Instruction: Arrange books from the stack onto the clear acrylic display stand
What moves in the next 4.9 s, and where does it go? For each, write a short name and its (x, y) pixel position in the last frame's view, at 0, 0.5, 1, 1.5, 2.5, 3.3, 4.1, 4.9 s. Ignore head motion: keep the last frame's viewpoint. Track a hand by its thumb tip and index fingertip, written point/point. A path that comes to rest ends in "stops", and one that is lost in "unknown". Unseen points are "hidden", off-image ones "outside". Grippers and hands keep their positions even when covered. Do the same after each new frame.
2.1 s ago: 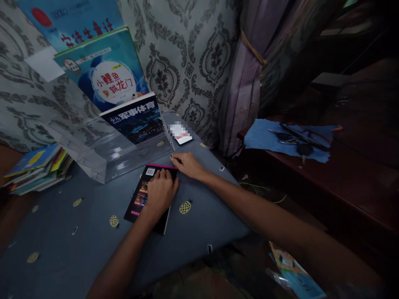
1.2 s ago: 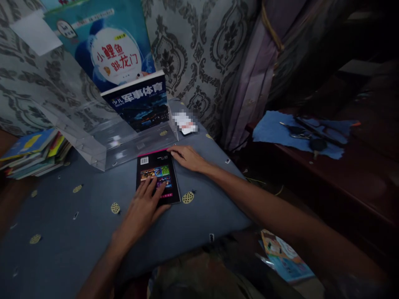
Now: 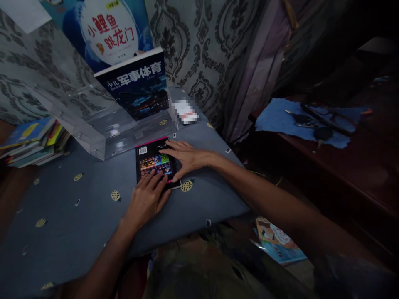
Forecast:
left hand: (167, 189)/(169, 178) (163, 178)/(166, 172) (166, 149)/(171, 141) (166, 149)/(171, 140) (166, 145)/(169, 138) (169, 153)/(170, 143) (172, 170)/(177, 164) (171, 187)/(179, 181)
right hand: (172, 182)/(158, 150) (173, 187)/(159, 150) (172, 186)/(164, 146) (179, 190)/(163, 150) (181, 185)/(167, 158) (179, 172)/(168, 156) (180, 158)/(170, 156) (177, 160)/(170, 157)

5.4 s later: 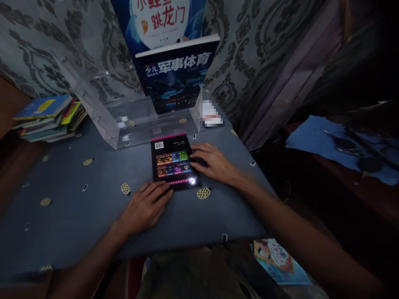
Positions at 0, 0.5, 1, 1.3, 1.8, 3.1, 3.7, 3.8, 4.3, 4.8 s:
magenta and black paperback book: (175, 162) (174, 162) (174, 164) (175, 165) (175, 166) (177, 144) (176, 167) (174, 167) (179, 164) (180, 163)
left hand: (163, 200)/(174, 193) (152, 177)/(160, 171) (156, 165)/(159, 159) (158, 156)/(160, 150) (157, 153)/(152, 145) (159, 152)/(171, 138) (148, 166)/(160, 164) (148, 165)/(160, 163) (158, 162)/(165, 161) (161, 155)/(166, 152)
right hand: (190, 163)/(187, 160) (162, 222)/(150, 206) (174, 162)/(169, 150) (176, 150)/(173, 140) (178, 151)/(176, 140) (189, 144)/(186, 143) (190, 155)/(191, 156) (191, 158)/(192, 158) (191, 157)/(190, 154) (193, 153)/(189, 149)

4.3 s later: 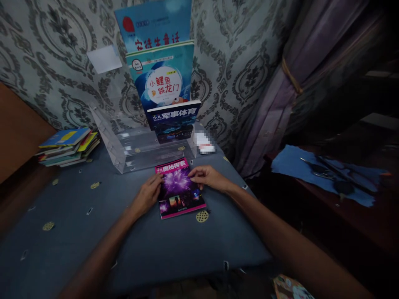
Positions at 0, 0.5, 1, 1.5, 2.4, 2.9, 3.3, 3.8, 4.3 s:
left hand: (160, 185)/(166, 184) (163, 179)/(167, 176) (163, 177)/(167, 172) (163, 177)/(166, 172) (178, 179)/(186, 172) (190, 180)/(193, 173) (197, 189)/(198, 185) (203, 210)/(203, 196) (202, 206)/(203, 196)
right hand: (189, 180)/(189, 178) (191, 177)/(188, 174) (170, 176)/(166, 173) (182, 169)/(179, 163) (190, 164)/(183, 161) stops

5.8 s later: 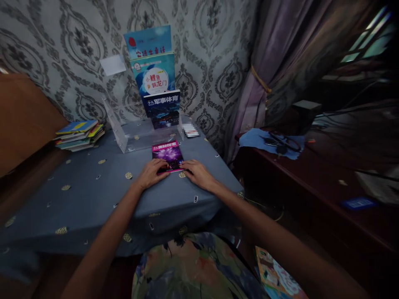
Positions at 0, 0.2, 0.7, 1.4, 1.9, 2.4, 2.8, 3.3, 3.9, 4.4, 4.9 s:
left hand: (169, 172)/(169, 165) (169, 173)/(168, 165) (168, 171)/(168, 165) (166, 168)/(167, 162) (166, 168)/(168, 162) (171, 162)/(171, 155) (167, 160)/(169, 153) (168, 161)/(166, 151) (164, 156)/(160, 149) (158, 150)/(157, 145) (157, 146)/(157, 145)
right hand: (183, 171)/(177, 168) (183, 171)/(176, 168) (183, 170)/(177, 167) (183, 168)/(179, 159) (178, 153)/(177, 145) (181, 150)/(178, 141) (174, 156)/(170, 149) (166, 154)/(167, 146) (171, 153)/(172, 145) (173, 159)/(172, 153) (176, 152)/(179, 141)

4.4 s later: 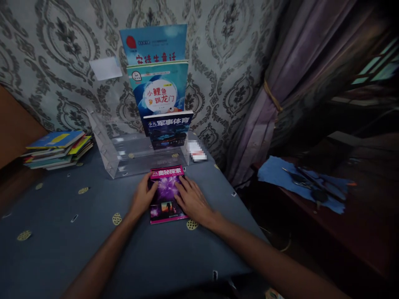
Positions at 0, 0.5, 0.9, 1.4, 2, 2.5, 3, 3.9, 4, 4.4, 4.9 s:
magenta and black paperback book: (168, 194) (169, 188) (171, 178) (172, 162) (170, 145) (168, 123) (167, 118) (169, 117) (169, 118) (168, 121) (168, 128)
left hand: (157, 181)/(155, 172) (156, 178)/(156, 175) (158, 166)/(158, 164) (157, 151)/(158, 149) (155, 134)/(156, 133) (152, 119)/(155, 120) (148, 115)/(150, 116) (149, 113)/(150, 112) (150, 114)/(151, 113) (149, 118)/(151, 120) (150, 124)/(151, 128)
right hand: (175, 194)/(173, 183) (180, 186)/(183, 169) (186, 174)/(186, 160) (188, 158)/(188, 144) (185, 141)/(183, 127) (185, 124)/(182, 113) (182, 117)/(182, 110) (185, 114)/(185, 109) (185, 114)/(184, 109) (184, 118)/(183, 114) unknown

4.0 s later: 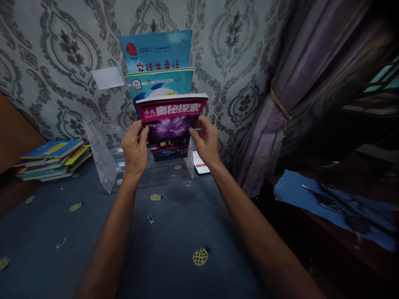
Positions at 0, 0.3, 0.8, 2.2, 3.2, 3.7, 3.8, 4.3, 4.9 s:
magenta and black paperback book: (170, 129) (170, 132) (170, 139) (169, 138) (170, 140) (172, 143) (172, 142) (173, 143) (177, 141)
left hand: (149, 125)/(151, 124) (148, 129)/(151, 131) (150, 135)/(151, 139) (151, 141)/(150, 142) (149, 141)/(149, 142) (151, 145)/(148, 144) (151, 145)/(147, 143) (150, 149)/(144, 142) (123, 152)/(122, 149)

